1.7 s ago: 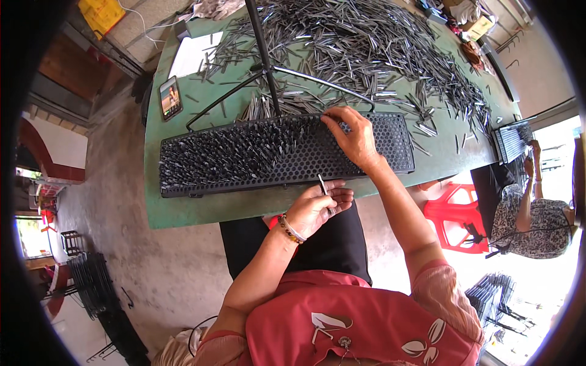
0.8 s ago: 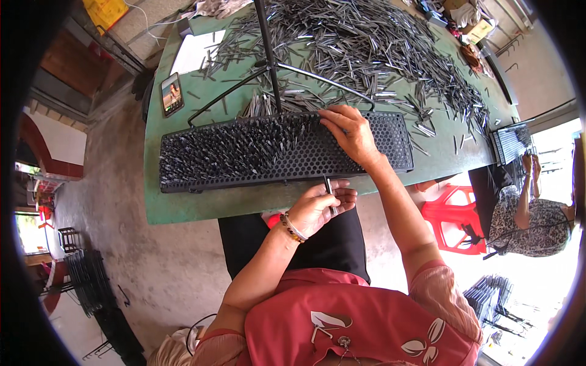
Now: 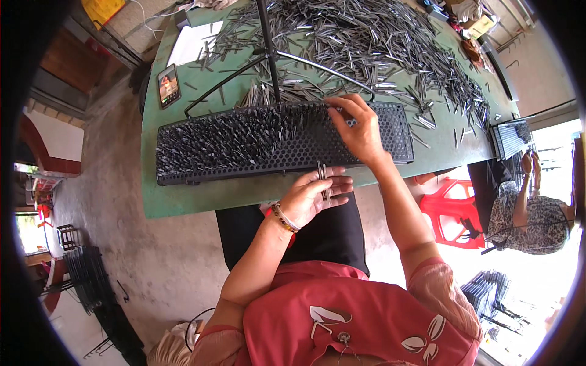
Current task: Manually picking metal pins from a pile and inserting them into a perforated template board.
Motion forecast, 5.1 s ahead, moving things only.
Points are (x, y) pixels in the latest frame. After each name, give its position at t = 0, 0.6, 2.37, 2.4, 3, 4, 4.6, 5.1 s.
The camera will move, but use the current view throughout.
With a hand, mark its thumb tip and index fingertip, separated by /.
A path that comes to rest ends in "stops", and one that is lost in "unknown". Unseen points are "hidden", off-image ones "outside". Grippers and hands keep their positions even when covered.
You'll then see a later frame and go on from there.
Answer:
small bunch of metal pins: (323, 180) (329, 169) hidden hidden hidden hidden hidden hidden
left hand: (329, 181)/(344, 172) (333, 174)/(344, 170) (327, 184)/(336, 175) (324, 183)/(333, 174) (228, 62)/(221, 64) (297, 46)/(280, 36) (322, 55)/(290, 34) (321, 63)/(288, 41)
right hand: (331, 113)/(332, 103) (330, 157)/(326, 154) (338, 115)/(341, 106) (339, 115)/(342, 106) (391, 96)/(394, 80) (336, 65)/(322, 51) (332, 62)/(333, 65) (335, 53)/(331, 55)

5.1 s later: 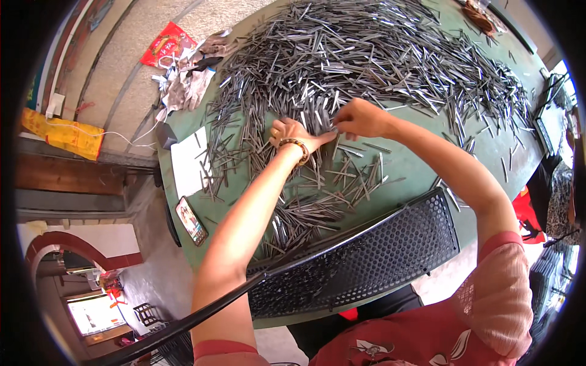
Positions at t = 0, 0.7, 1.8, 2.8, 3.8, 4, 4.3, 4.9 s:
large bundle of metal pins: hidden hidden (260, 118) (269, 122) (179, 133) (141, 190) (212, 330) (336, 328)
left hand: (330, 140)/(281, 124) (313, 153)/(297, 147) (275, 115)/(267, 111) (281, 124)/(279, 121) (161, 119)/(168, 117) (118, 177)/(126, 176) (189, 323)/(198, 320) (330, 320)/(339, 320)
right hand: (341, 128)/(337, 130) (467, 167)/(463, 163) (472, 174)/(469, 167) (471, 174)/(470, 167) (487, 181)/(487, 171) (404, 287)/(398, 275) (280, 365)/outside (394, 352)/(393, 352)

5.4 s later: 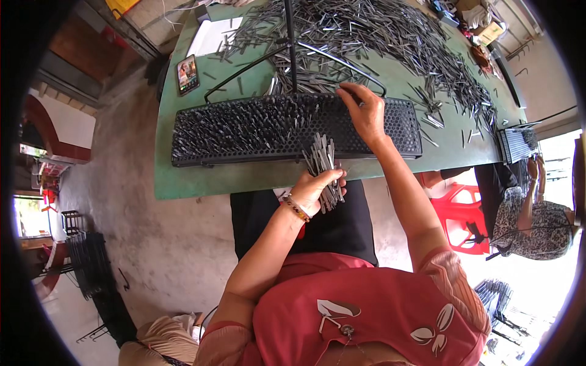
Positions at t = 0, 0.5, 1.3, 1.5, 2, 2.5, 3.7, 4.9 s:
large bundle of metal pins: (324, 172) (317, 175) (310, 182) (313, 181) (322, 173) stops
left hand: (338, 171)/(340, 169) (330, 181)/(332, 175) (323, 190)/(322, 184) (325, 193)/(324, 182) (334, 176)/(339, 168) (330, 175)/(332, 171) stops
right hand: (342, 93)/(344, 86) (336, 103)/(335, 95) (293, 149)/(306, 144) (299, 143)/(305, 142) (330, 100)/(329, 85) (329, 108)/(327, 94) (322, 139)/(324, 136) (339, 104)/(340, 100)

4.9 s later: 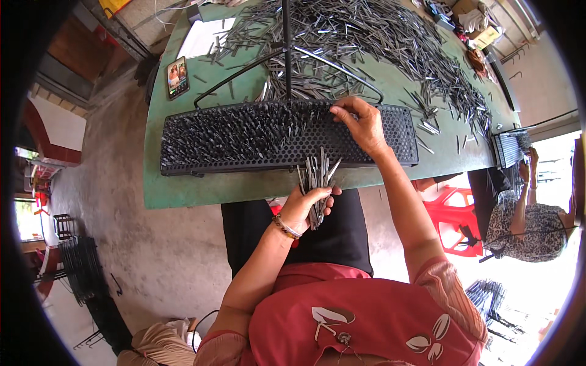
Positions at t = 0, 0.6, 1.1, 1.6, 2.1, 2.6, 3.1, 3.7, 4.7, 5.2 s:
left hand: (328, 189)/(331, 183) (327, 189)/(331, 184) (327, 188)/(331, 185) (328, 191)/(332, 187) (321, 190)/(325, 184) (323, 190)/(325, 183) (324, 189)/(327, 177) (324, 188)/(324, 176) (322, 188)/(325, 173) (325, 188)/(327, 182)
right hand: (335, 111)/(337, 107) (332, 115)/(336, 110) (325, 142)/(327, 141) (322, 131)/(323, 127) (323, 113)/(326, 104) (323, 122)/(324, 115) (330, 149)/(329, 149) (337, 109)/(338, 102) (331, 117)/(328, 111) (333, 121)/(329, 112)

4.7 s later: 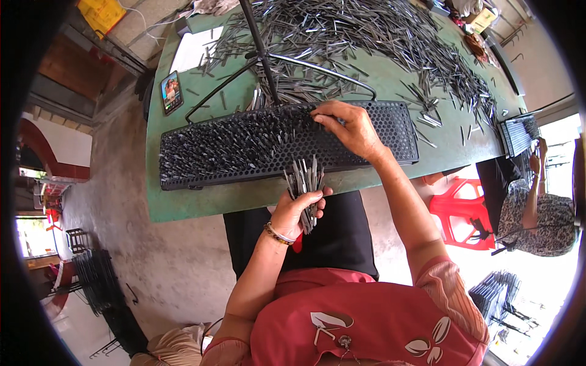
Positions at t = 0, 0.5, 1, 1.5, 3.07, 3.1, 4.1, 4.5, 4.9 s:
right hand: (320, 120)/(317, 114) (323, 124)/(318, 115) (327, 121)/(326, 114) (309, 141)/(312, 137) (304, 130)/(301, 118) (305, 130)/(304, 119) (312, 123)/(315, 118) (307, 129)/(306, 119) (313, 129)/(312, 120)

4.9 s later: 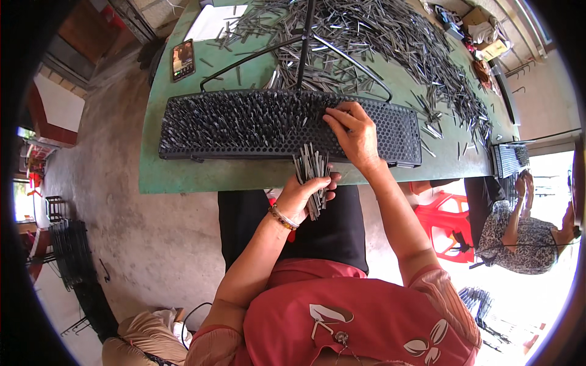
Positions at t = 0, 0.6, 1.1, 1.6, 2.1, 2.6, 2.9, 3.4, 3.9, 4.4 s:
right hand: (331, 118)/(332, 109) (338, 124)/(337, 119) (322, 118)/(321, 108) (319, 142)/(319, 141) (335, 109)/(333, 103) (334, 115)/(333, 107) (328, 120)/(326, 111) (329, 132)/(331, 126) (327, 139)/(324, 139) (329, 132)/(324, 134)

